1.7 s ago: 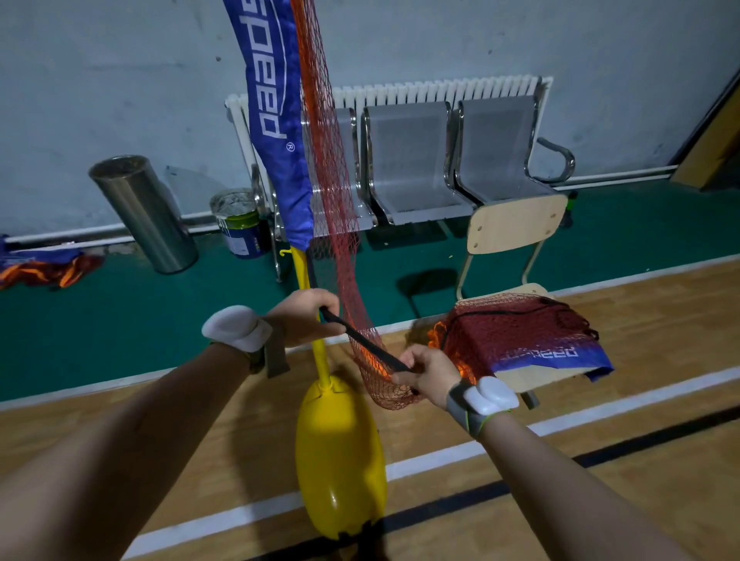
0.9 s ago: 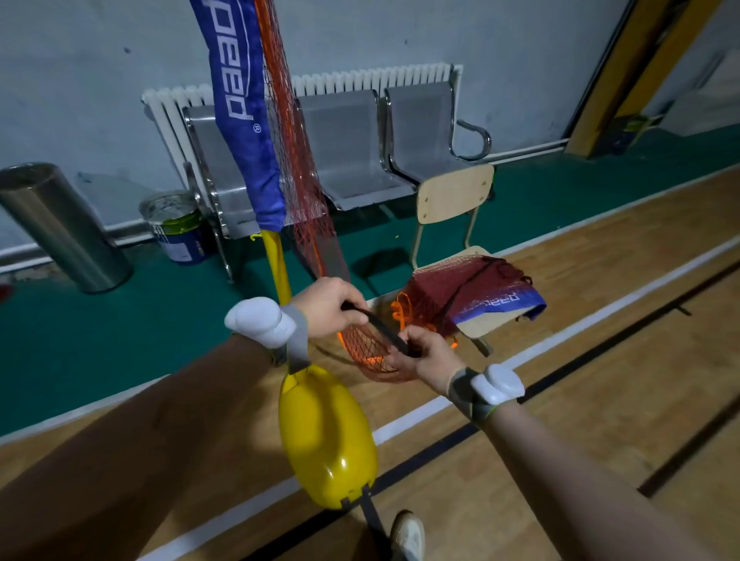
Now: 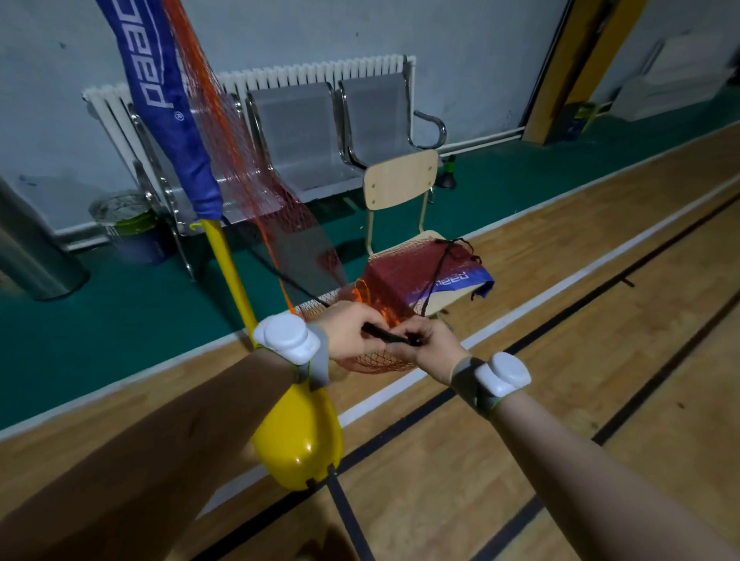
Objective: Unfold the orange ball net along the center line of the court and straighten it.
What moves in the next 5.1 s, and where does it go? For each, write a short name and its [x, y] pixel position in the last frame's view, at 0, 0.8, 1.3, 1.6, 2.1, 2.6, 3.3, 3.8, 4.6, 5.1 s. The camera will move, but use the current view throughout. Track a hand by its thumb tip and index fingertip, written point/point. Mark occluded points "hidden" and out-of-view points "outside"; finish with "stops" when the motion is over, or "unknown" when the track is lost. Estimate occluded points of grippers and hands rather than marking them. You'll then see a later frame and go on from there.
orange-red ball net with black edge and blue sleeves: [370, 298] [408, 374] [417, 406] [433, 549] [555, 553] outside outside outside outside hidden
left hand: [382, 346]/[388, 337] [377, 379]/[373, 376] [492, 498]/[483, 483] [490, 532]/[483, 530] outside outside outside outside outside unknown
right hand: [385, 348]/[384, 342] [467, 428]/[480, 425] [497, 512]/[497, 493] outside/[499, 557] outside outside outside outside outside outside

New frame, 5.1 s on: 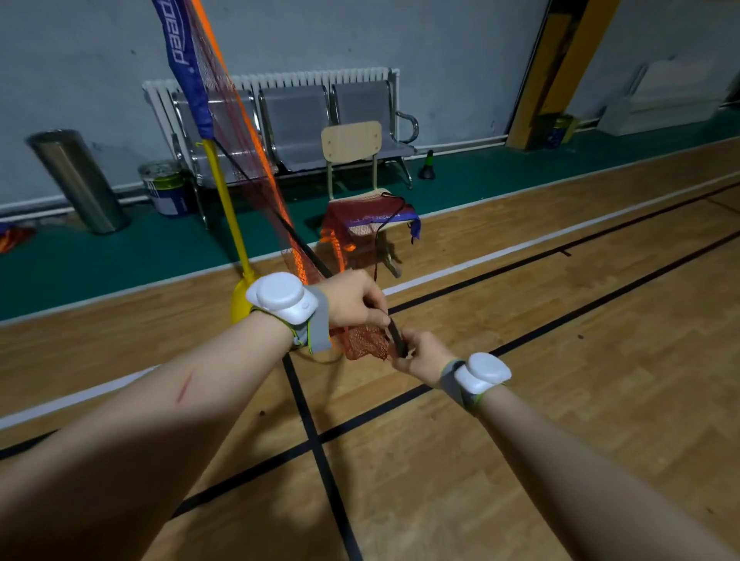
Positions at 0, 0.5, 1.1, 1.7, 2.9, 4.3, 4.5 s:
orange-red ball net with black edge and blue sleeves: [358, 335] [339, 378] [338, 435] [431, 528] outside hidden hidden
left hand: [389, 313]/[385, 317] [342, 353]/[352, 322] [386, 398]/[384, 404] [498, 520]/[488, 464] outside unknown
right hand: [394, 361]/[387, 349] [377, 385]/[377, 389] [367, 451]/[369, 428] [485, 494]/[484, 480] outside unknown

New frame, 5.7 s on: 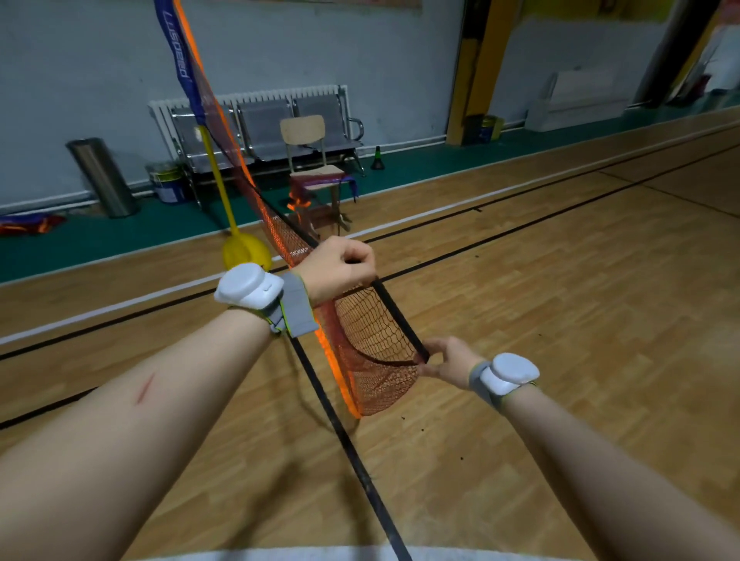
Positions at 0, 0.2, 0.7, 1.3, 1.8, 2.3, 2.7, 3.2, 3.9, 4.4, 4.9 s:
orange-red ball net with black edge and blue sleeves: [364, 335] [365, 358] [416, 341] [476, 445] [483, 513] outside outside outside outside outside outside
left hand: [377, 273]/[368, 282] [347, 285]/[338, 298] [467, 398]/[477, 385] [471, 472]/[478, 489] outside outside outside outside outside outside unknown
right hand: [417, 367]/[413, 356] [443, 363]/[440, 367] [500, 402]/[493, 398] [542, 463]/[535, 461] outside outside outside outside outside outside outside

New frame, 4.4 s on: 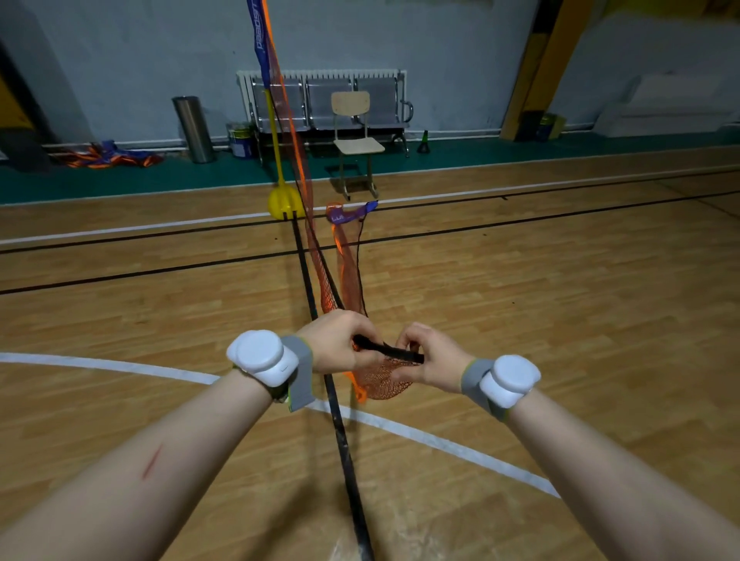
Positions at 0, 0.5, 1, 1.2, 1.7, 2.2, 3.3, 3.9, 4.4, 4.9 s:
orange-red ball net with black edge and blue sleeves: [345, 301] [303, 352] [292, 375] [329, 492] [324, 558] [323, 506] outside outside outside hidden
left hand: [384, 355]/[384, 352] [293, 355]/[273, 379] [338, 449]/[370, 419] [346, 459]/[344, 462] [332, 488]/outside [314, 494]/outside outside outside outside unknown
right hand: [389, 373]/[397, 354] [375, 393]/[375, 391] [355, 460]/[361, 441] [381, 488]/[389, 452] [386, 503]/[358, 473] [384, 529]/[374, 510] outside outside outside outside

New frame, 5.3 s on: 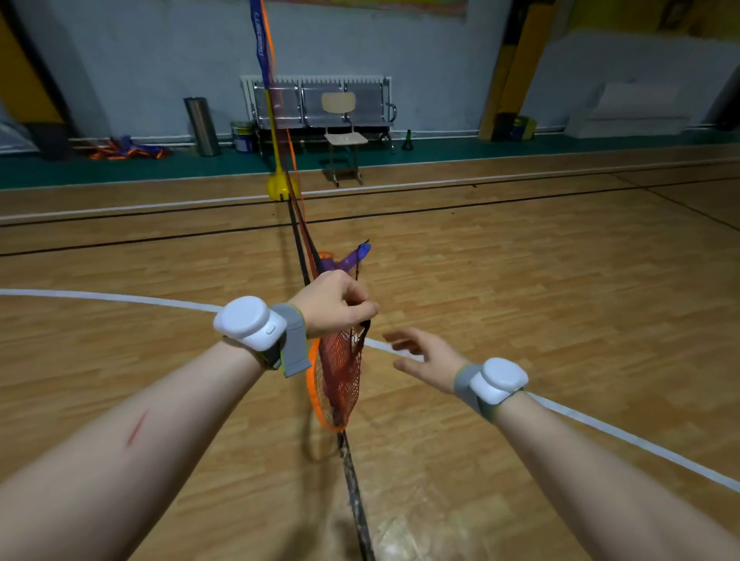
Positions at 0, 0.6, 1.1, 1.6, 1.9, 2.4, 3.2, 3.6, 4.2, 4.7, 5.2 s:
orange-red ball net with black edge and blue sleeves: [339, 353] [367, 391] [385, 439] outside outside outside outside outside hidden hidden hidden
left hand: [379, 305]/[355, 325] [376, 328]/[363, 358] [367, 413]/[377, 366] outside outside outside outside outside unknown
right hand: [390, 360]/[379, 337] [423, 424]/[423, 423] [450, 448]/[448, 452] outside outside outside outside outside unknown

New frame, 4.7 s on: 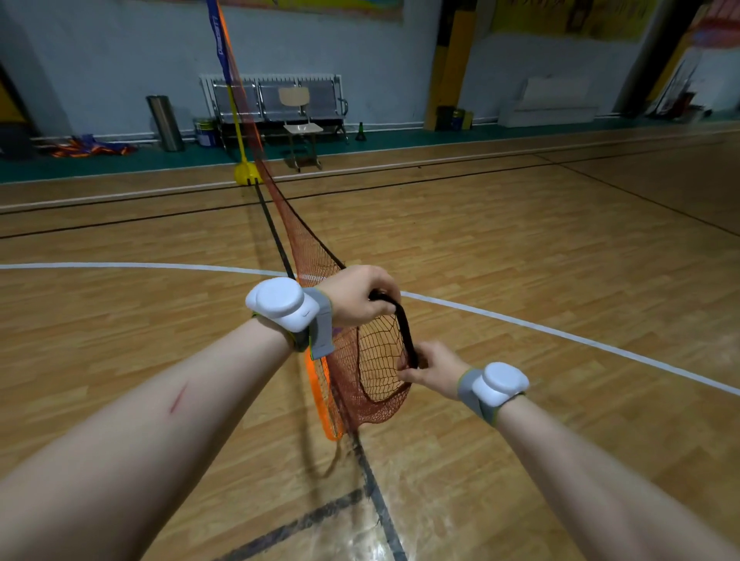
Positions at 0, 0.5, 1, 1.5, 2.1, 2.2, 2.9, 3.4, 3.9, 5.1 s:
orange-red ball net with black edge and blue sleeves: [358, 353] [371, 364] [421, 367] [465, 493] outside outside outside outside hidden hidden
left hand: [394, 303]/[398, 301] [384, 297]/[389, 298] [503, 418]/[508, 396] [533, 443]/[532, 433] outside/[520, 516] outside/[512, 559] outside outside unknown
right hand: [398, 373]/[398, 367] [441, 374]/[457, 383] [509, 425]/[497, 408] [531, 514]/[528, 498] outside/[507, 534] outside outside outside unknown

